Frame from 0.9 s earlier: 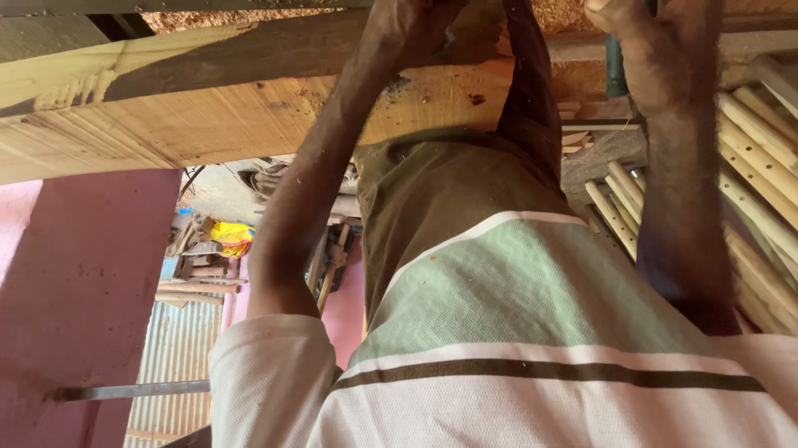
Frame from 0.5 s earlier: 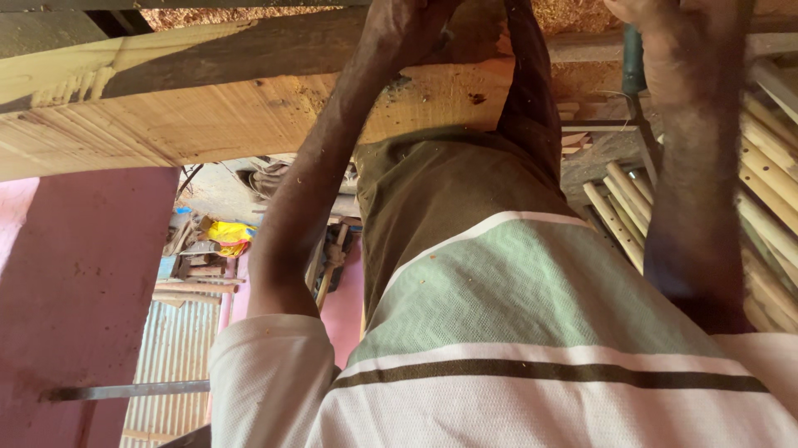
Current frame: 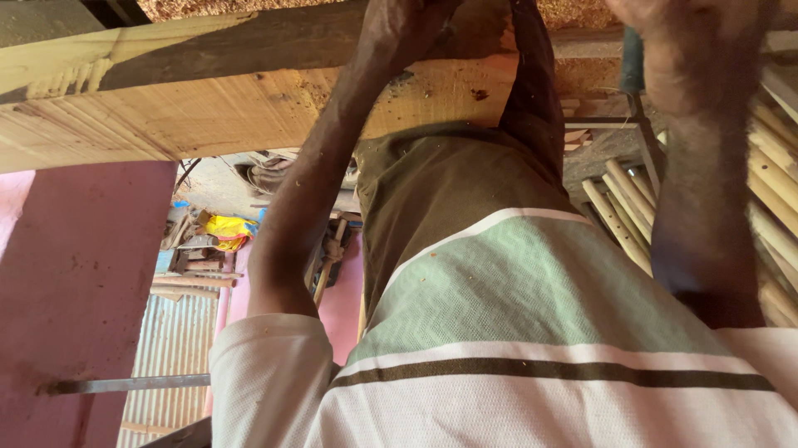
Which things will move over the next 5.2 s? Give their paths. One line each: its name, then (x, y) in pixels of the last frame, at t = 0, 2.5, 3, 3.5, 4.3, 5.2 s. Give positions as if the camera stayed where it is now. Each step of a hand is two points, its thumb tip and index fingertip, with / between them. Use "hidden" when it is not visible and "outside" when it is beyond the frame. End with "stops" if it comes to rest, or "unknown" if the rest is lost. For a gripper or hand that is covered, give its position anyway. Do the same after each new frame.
pliers with dark green handles: (633, 50) (581, 15) (652, 3) (657, 3) (511, 12) (668, 5)
left hand: outside/(450, 1) outside unknown
right hand: (615, 2)/(624, 25) (556, 72)/(598, 2) (596, 46)/outside (599, 41)/outside (507, 75)/outside (628, 13)/(659, 0)

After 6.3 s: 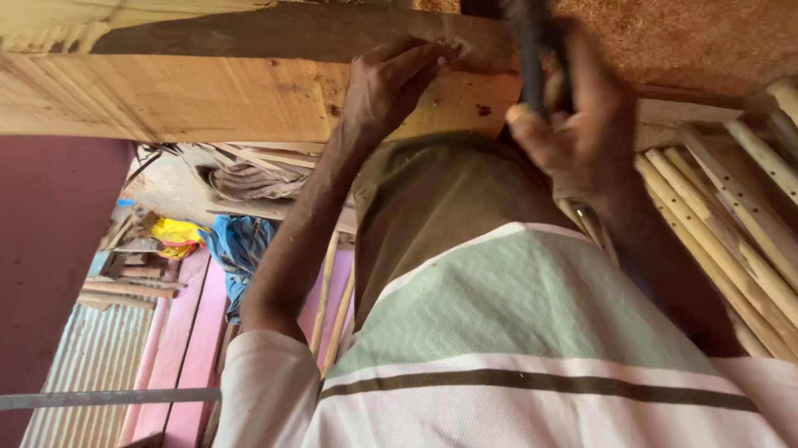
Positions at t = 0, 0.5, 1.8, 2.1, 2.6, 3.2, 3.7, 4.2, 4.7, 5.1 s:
pliers with dark green handles: (539, 47) (600, 47) (584, 38) (592, 54) (520, 49) (590, 58) (652, 64) (604, 49) (591, 42) (467, 60)
small metal nail: (449, 50) (439, 46) (437, 39) (443, 35) (434, 42) (425, 49) (440, 33) (442, 33) (413, 48) (404, 56)
left hand: (440, 55)/(442, 39) (448, 17)/(440, 31) (429, 26)/(434, 18) (440, 50)/(439, 39) (437, 73)/(433, 56) (427, 27)/(427, 21) (434, 44)/(433, 35) (435, 52)/(430, 36) (418, 31)/(415, 19) (403, 47)/(399, 40)
right hand: (513, 109)/(547, 37) (561, 78)/outside (544, 70)/outside (558, 97)/(595, 15) (504, 130)/(519, 64) (554, 90)/(581, 34) (595, 110)/(648, 35) (539, 93)/(553, 60) (563, 66)/(580, 34) (480, 131)/(492, 49)

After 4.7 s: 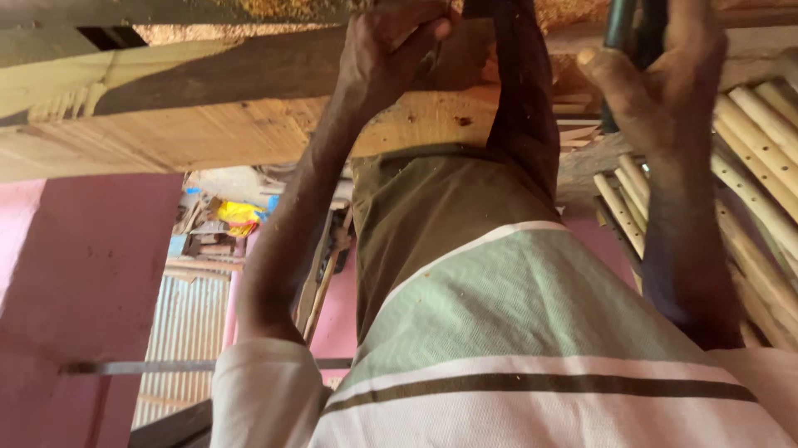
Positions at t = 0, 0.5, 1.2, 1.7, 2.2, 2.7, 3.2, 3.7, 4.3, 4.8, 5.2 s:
pliers with dark green handles: (633, 27) (494, 57) (573, 102) (517, 100) (561, 96) (601, 92) (636, 77) (654, 78) (575, 84) (593, 41) (689, 108)
small metal nail: (439, 47) (428, 58) (408, 77) (423, 53) (411, 43) (398, 33) (426, 30) (454, 28) hidden hidden hidden
left hand: (442, 31)/(442, 18) (432, 46)/(429, 39) (428, 55)/(428, 51) (447, 36)/(438, 24) (425, 30)/(416, 20) (407, 51)/(398, 48) (441, 72)/(440, 59) (435, 28)/(440, 20) (483, 18)/(469, 18) (507, 13)/(498, 23) outside
right hand: (598, 57)/(623, 18) (510, 129)/(522, 42) (550, 134)/(552, 108) (504, 147)/(522, 103) unknown

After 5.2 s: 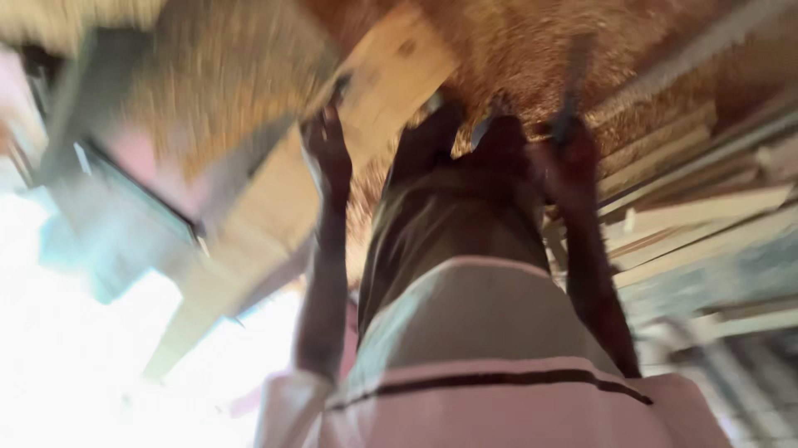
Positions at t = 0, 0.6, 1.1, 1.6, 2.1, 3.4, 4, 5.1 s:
pliers with dark green handles: (570, 93) (571, 49) (535, 46) outside outside outside (386, 142) (226, 222)
small metal nail: hidden (379, 67) hidden hidden hidden (371, 195) (474, 303) (348, 319)
left hand: (328, 112)/(334, 100) (368, 84)/(363, 75) (394, 60)/(393, 54) (378, 104)/(375, 99) (326, 170)/(329, 168) (371, 192)/(367, 190) (464, 300)/(457, 295) (336, 316)/(344, 308)
right hand: (532, 143)/(543, 123) (548, 92)/(551, 59) (525, 89)/(523, 61) (496, 42)/(486, 15) outside outside (405, 162)/(398, 143) (246, 232)/(240, 220)

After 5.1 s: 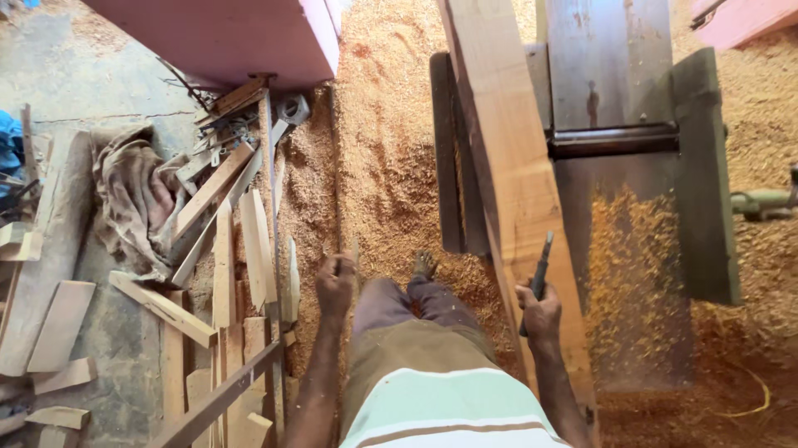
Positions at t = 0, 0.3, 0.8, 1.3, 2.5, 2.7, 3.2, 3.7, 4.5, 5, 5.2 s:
pliers with dark green handles: (539, 279) (534, 155) outside outside outside outside outside outside outside (515, 12) (529, 37)
small metal nail: (337, 266) (320, 175) hidden hidden hidden hidden hidden hidden hidden hidden hidden
left hand: (350, 257)/(353, 268) (328, 162)/(336, 174) outside outside outside outside outside outside outside outside outside
right hand: (519, 287)/(527, 281) (513, 162)/(523, 160) outside outside outside outside outside outside outside (502, 6)/(501, 22) (516, 31)/(515, 40)

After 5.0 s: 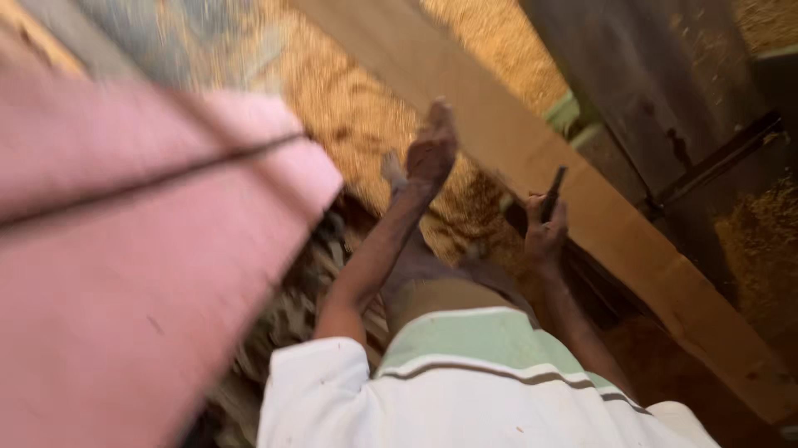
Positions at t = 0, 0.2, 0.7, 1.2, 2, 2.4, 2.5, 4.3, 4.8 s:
pliers with dark green handles: (551, 197) (583, 216) (609, 248) (592, 254) (635, 297) (681, 267) (695, 258) (505, 182) (501, 178)
left hand: (445, 132)/(438, 108) (490, 175)/(484, 151) (437, 194)/(423, 172) (456, 153)/(441, 118) (497, 139)/(481, 111) (490, 124)/(477, 93) (484, 124)/(466, 93) (506, 165)/(513, 165) (503, 162)/(504, 158)
right hand: (534, 202)/(539, 207) (565, 219)/(567, 220) (605, 234)/(595, 236) (586, 241)/(580, 241) (619, 291)/(620, 302) (672, 272)/(682, 277) (674, 266)/(688, 269) unknown

